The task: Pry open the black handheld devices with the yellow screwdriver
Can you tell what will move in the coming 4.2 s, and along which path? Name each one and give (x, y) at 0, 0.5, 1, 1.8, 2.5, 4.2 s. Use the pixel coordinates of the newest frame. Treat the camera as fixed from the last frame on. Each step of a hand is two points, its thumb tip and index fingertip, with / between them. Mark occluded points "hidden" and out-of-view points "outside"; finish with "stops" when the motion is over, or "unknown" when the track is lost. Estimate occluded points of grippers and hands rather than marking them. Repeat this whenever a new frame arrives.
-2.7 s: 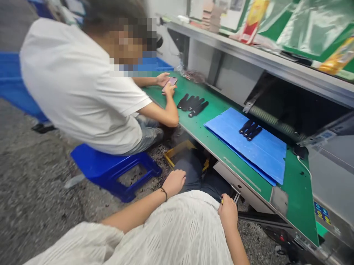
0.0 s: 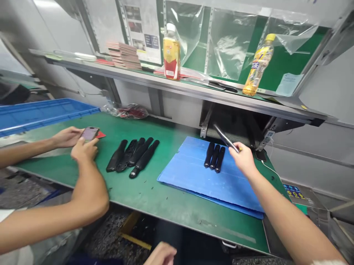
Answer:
yellow hand tool: (235, 184) outside (178, 245) (175, 254) outside (216, 202)
slim black plastic device shell: (226, 138) (177, 242) outside outside outside outside
right hand: (231, 148)/(231, 153) outside/(183, 248) (158, 252)/(156, 233) (165, 242)/(154, 234) outside (170, 253)/(194, 226)

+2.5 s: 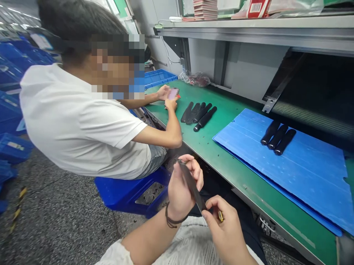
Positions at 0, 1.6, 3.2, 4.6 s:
yellow hand tool: (220, 216) (286, 178) (260, 200) (221, 218)
slim black plastic device shell: (192, 187) (218, 214) hidden (200, 178)
left hand: (178, 162)/(194, 159) (230, 179)/(237, 195) unknown
right hand: (206, 212)/(208, 215) (226, 191)/(248, 186) (208, 219)/(228, 212) (208, 215)/(210, 210)

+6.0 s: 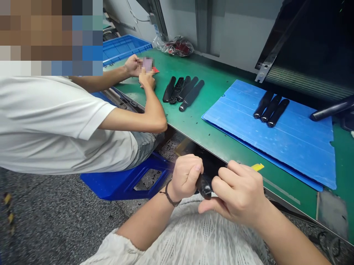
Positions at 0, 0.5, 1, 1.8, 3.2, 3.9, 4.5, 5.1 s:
yellow hand tool: (256, 168) (262, 170) hidden hidden (277, 172) (257, 176) (248, 181) (250, 187)
slim black plastic device shell: (204, 185) (211, 178) (217, 181) (219, 178) (214, 189) (211, 176) (205, 164) (195, 158)
left hand: (199, 165)/(198, 179) (209, 166)/(212, 183) (216, 176)/(215, 190) (216, 179)/(210, 189) (217, 167)/(218, 185) (211, 145)/(212, 168) (204, 135)/(206, 159) (181, 132)/(190, 145)
right hand: (198, 209)/(224, 194) (214, 178)/(224, 182) (222, 183)/(237, 174) (227, 186)/(235, 174) (222, 177)/(234, 173) (205, 195)/(221, 183) (198, 206)/(216, 195) (198, 198)/(216, 195)

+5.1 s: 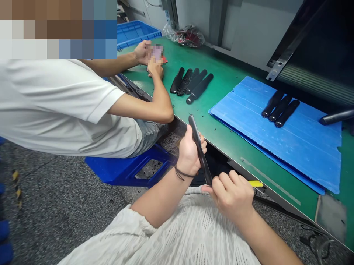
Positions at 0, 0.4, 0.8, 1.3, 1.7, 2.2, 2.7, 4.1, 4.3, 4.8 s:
yellow hand tool: (254, 184) (252, 196) (218, 183) (231, 185) (249, 185) (270, 185) (266, 174) (285, 175) (285, 171) (287, 171)
slim black plastic device shell: (200, 151) (189, 148) (195, 153) (213, 181) (218, 186) (217, 180) (222, 168) (233, 172) stops
left hand: (189, 124)/(197, 138) (176, 126)/(185, 136) (183, 130)/(190, 138) (212, 167)/(207, 175) (217, 171)/(209, 177) (214, 166)/(208, 175) (224, 159)/(211, 175) (235, 166)/(220, 182) (234, 168)/(217, 180) (233, 165)/(218, 178)
right hand: (202, 189)/(219, 189) (227, 181)/(215, 161) (208, 182)/(210, 178) (227, 189)/(224, 180) (210, 205)/(227, 193) (213, 196)/(228, 189) (228, 179)/(234, 182) (233, 178)/(245, 178) (236, 179)/(245, 174) (237, 175)/(250, 181)

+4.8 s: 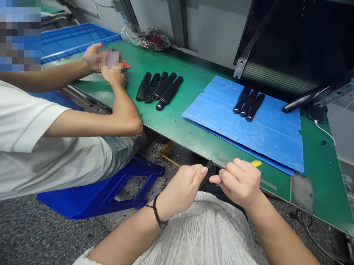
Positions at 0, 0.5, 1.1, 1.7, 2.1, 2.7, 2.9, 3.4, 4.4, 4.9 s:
yellow hand tool: (255, 163) (249, 165) (265, 149) (290, 124) (257, 132) (278, 125) (284, 125) (298, 126) (304, 114) (315, 102)
slim black plastic device shell: (208, 172) (185, 151) (211, 146) (219, 154) (218, 152) (220, 149) (226, 156) (225, 153) (191, 98) (178, 77)
wide black plastic device shell: (305, 99) (305, 99) (305, 99) (305, 99) (305, 99) (305, 99) (305, 99) (305, 99) (305, 99) (307, 107)
left hand: (206, 168)/(195, 184) (194, 147)/(189, 158) (224, 140)/(214, 147) (231, 151)/(222, 160) (230, 149)/(221, 154) (232, 145)/(224, 150) (243, 154)/(232, 161) (243, 150)/(230, 157) unknown
right hand: (211, 178)/(226, 180) (245, 159)/(244, 150) (245, 139)/(249, 134) (225, 151)/(246, 148) (241, 138)/(243, 135) (269, 129)/(266, 123) (253, 154)/(257, 146) (256, 146)/(264, 151) (293, 116)/(303, 111) (310, 99)/(313, 103)

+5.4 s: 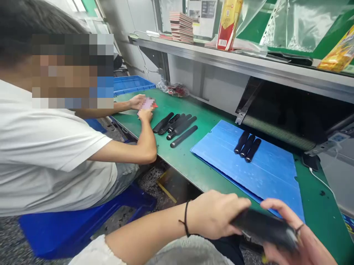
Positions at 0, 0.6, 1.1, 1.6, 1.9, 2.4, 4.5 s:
yellow hand tool: (273, 171) (210, 211) (194, 235) (185, 214) (185, 240) (188, 244) (238, 199)
wide black plastic device shell: (264, 228) (192, 207) (161, 201) (167, 199) (161, 193) (167, 195) (196, 201)
left hand: (240, 229)/(250, 206) (191, 195)/(206, 204) (158, 184)/(179, 180) (162, 191)/(180, 182) (158, 178)/(175, 174) (164, 178)/(180, 175) (194, 188)/(201, 177)

